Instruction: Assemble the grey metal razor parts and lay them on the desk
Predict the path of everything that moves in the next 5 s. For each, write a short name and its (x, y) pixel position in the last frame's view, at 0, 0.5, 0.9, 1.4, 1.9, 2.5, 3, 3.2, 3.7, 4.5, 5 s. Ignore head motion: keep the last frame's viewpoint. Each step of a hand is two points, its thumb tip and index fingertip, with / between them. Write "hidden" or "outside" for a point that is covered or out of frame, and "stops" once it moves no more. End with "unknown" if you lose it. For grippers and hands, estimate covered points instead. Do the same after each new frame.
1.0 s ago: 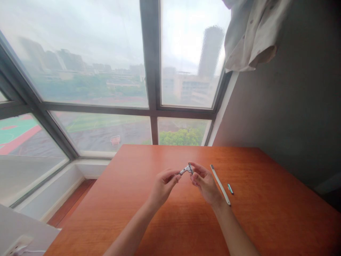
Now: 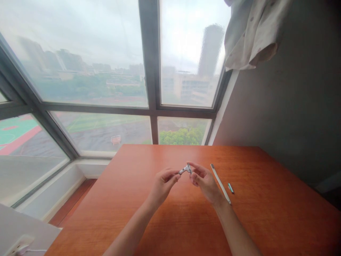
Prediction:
grey metal razor: (181, 172) (180, 171) (181, 173) (180, 171) (175, 168) (176, 174) (179, 176) (185, 175) (213, 178) stops
left hand: (179, 176)/(183, 174) (179, 176)/(182, 173) (181, 177)/(183, 175) (179, 175)/(181, 175) (176, 171)/(178, 170) (177, 171)/(180, 168) (179, 172)/(184, 169) (180, 173)/(183, 170) (179, 175)/(181, 174) (181, 180)/(183, 179) (181, 186)/(187, 182)
right hand: (192, 174)/(187, 164) (191, 173)/(187, 163) (192, 175)/(188, 166) (190, 172)/(188, 164) (192, 168)/(189, 166) (181, 175)/(179, 174) (178, 176)/(176, 178) (186, 175)/(185, 177) (213, 177)/(214, 180) (213, 176)/(215, 180) (179, 180)/(177, 189)

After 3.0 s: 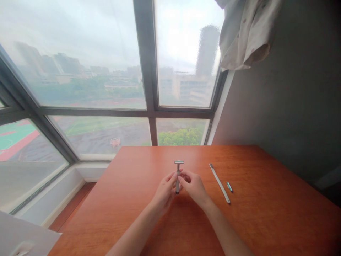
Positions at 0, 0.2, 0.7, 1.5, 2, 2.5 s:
grey metal razor: (178, 176) (184, 176) (212, 178) stops
left hand: (178, 173)/(183, 170) (179, 174)/(182, 171) (178, 176)/(180, 174) (180, 180)/(182, 179) (180, 186)/(187, 183) (180, 187)/(186, 186)
right hand: (177, 177)/(176, 179) (185, 175)/(184, 177) (212, 177)/(213, 179) (212, 176)/(214, 179) (178, 180)/(177, 190) (178, 182)/(179, 191)

